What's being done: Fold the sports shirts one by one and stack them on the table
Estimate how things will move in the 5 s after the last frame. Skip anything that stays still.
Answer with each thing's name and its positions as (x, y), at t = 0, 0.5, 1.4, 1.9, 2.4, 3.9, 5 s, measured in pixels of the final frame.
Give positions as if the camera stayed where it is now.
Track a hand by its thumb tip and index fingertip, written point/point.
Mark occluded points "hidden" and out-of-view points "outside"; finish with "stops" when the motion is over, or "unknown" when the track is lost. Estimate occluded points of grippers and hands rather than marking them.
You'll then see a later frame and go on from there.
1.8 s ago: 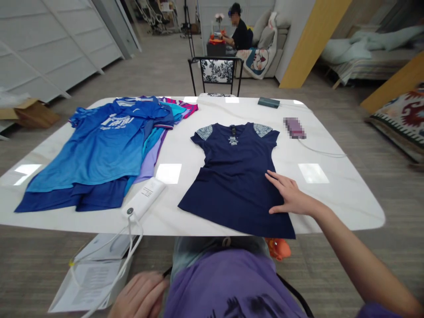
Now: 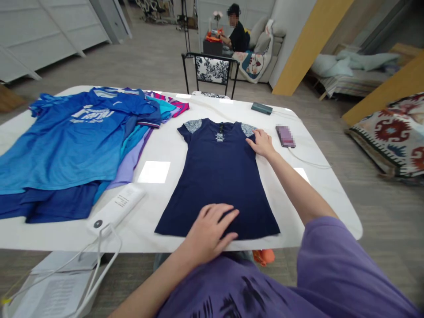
navy T-shirt with patterned shoulders: (219, 177) (210, 183) (216, 179) (233, 179) (235, 181) (220, 172) (218, 197)
left hand: (231, 231)/(233, 210) (164, 219)/(161, 217) (184, 227)/(187, 227) (225, 226)/(231, 215) (226, 226)/(231, 208) (216, 227)/(220, 220) (192, 265)/(210, 263)
right hand: (247, 138)/(251, 131) (175, 131)/(181, 127) (198, 103)/(198, 109) (235, 129)/(239, 128) (234, 137)/(236, 130) (209, 117)/(212, 115) (247, 267)/(226, 255)

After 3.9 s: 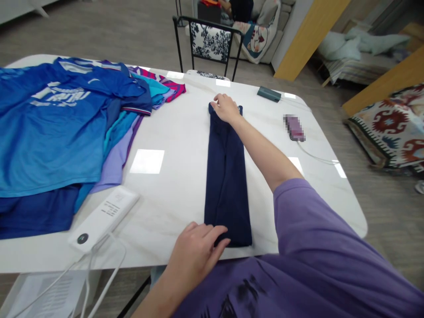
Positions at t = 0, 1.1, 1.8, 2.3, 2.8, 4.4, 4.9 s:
navy T-shirt with patterned shoulders: (227, 172) (227, 200) (228, 189) (227, 191) (228, 184) (327, 190) (327, 190)
blue Yantai Marathon T-shirt: (50, 124) (50, 124) (50, 124) (50, 124) (50, 124) (50, 124) outside
left hand: (227, 241)/(230, 230) (200, 281)/(220, 278) (225, 160)/(219, 153) (233, 187)/(230, 166) (244, 229)/(248, 226) (89, 179)/(81, 170) (59, 175)/(73, 173)
right hand: (211, 104)/(215, 102) (260, 278)/(237, 268) (250, 162)/(248, 154) (237, 172)/(242, 156) (243, 165)/(245, 160) (150, 134)/(153, 133) unknown

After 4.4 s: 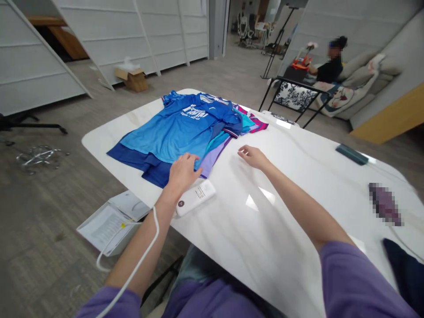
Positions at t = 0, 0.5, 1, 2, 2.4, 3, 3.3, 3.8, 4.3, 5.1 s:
blue Yantai Marathon T-shirt: (182, 131) (176, 129) (206, 152) (281, 219) (275, 219) (294, 211) (298, 215) (286, 218) (278, 210) (312, 228)
left hand: (201, 168)/(198, 160) (192, 159)/(195, 161) (251, 202)/(252, 204) (278, 191)/(271, 174) (281, 156)/(274, 148) (289, 190)/(282, 170) (272, 226)/(266, 200) (228, 232)/(220, 227) (229, 234)/(229, 237) (294, 293)/(295, 285)

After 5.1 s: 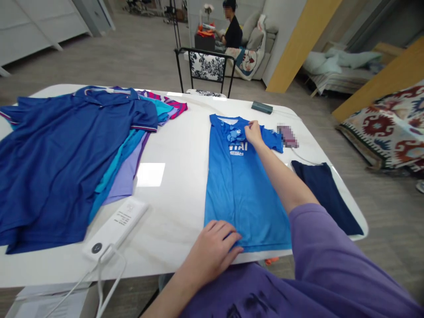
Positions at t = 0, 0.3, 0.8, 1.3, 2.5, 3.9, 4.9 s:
blue Yantai Marathon T-shirt: (244, 184) (245, 186) (245, 180) (244, 182) (235, 187) (231, 203) (226, 185)
left hand: (240, 248)/(241, 240) (233, 233)/(233, 205) (233, 233)/(233, 206) (260, 239)/(258, 220) (251, 254)/(255, 255) (196, 267)/(214, 254) (209, 153)/(201, 147)
right hand: (244, 123)/(244, 124) (224, 130)/(224, 124) (217, 134)/(217, 126) (282, 141)/(286, 140) unknown

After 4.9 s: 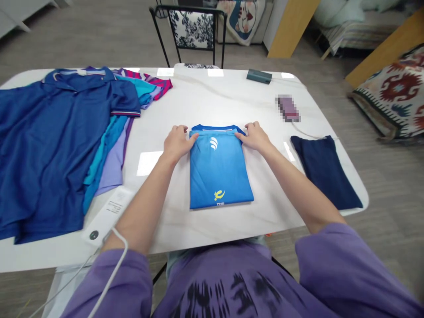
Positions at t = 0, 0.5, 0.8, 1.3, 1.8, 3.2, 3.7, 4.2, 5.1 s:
blue Yantai Marathon T-shirt: (219, 168) (220, 166) (244, 164) outside (334, 175) (273, 151) stops
dark blue polo shirt with striped cuffs: (53, 146) (53, 146) (53, 146) hidden hidden (23, 161) (9, 149) (153, 162) (204, 160)
left hand: (197, 134)/(189, 129) (207, 132)/(199, 127) (231, 135)/(210, 101) outside (336, 198)/(332, 175) (56, 223)/(59, 220) outside (221, 220)/(228, 209) (159, 247)/(158, 228)
right hand: (235, 133)/(243, 129) (235, 132)/(236, 129) (272, 133)/(274, 129) outside (325, 157)/(323, 146) (124, 106)/(127, 104) (150, 53)/(148, 46) unknown

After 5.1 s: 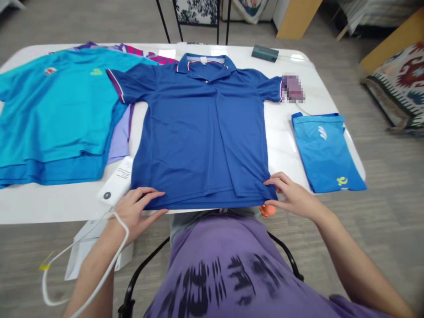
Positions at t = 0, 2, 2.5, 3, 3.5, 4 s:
dark blue polo shirt with striped cuffs: (205, 133) (217, 153) (193, 156) (219, 147) (229, 148) (235, 147)
right hand: (268, 202)/(265, 187) (102, 91)/(128, 86) (113, 62)/(123, 71) unknown

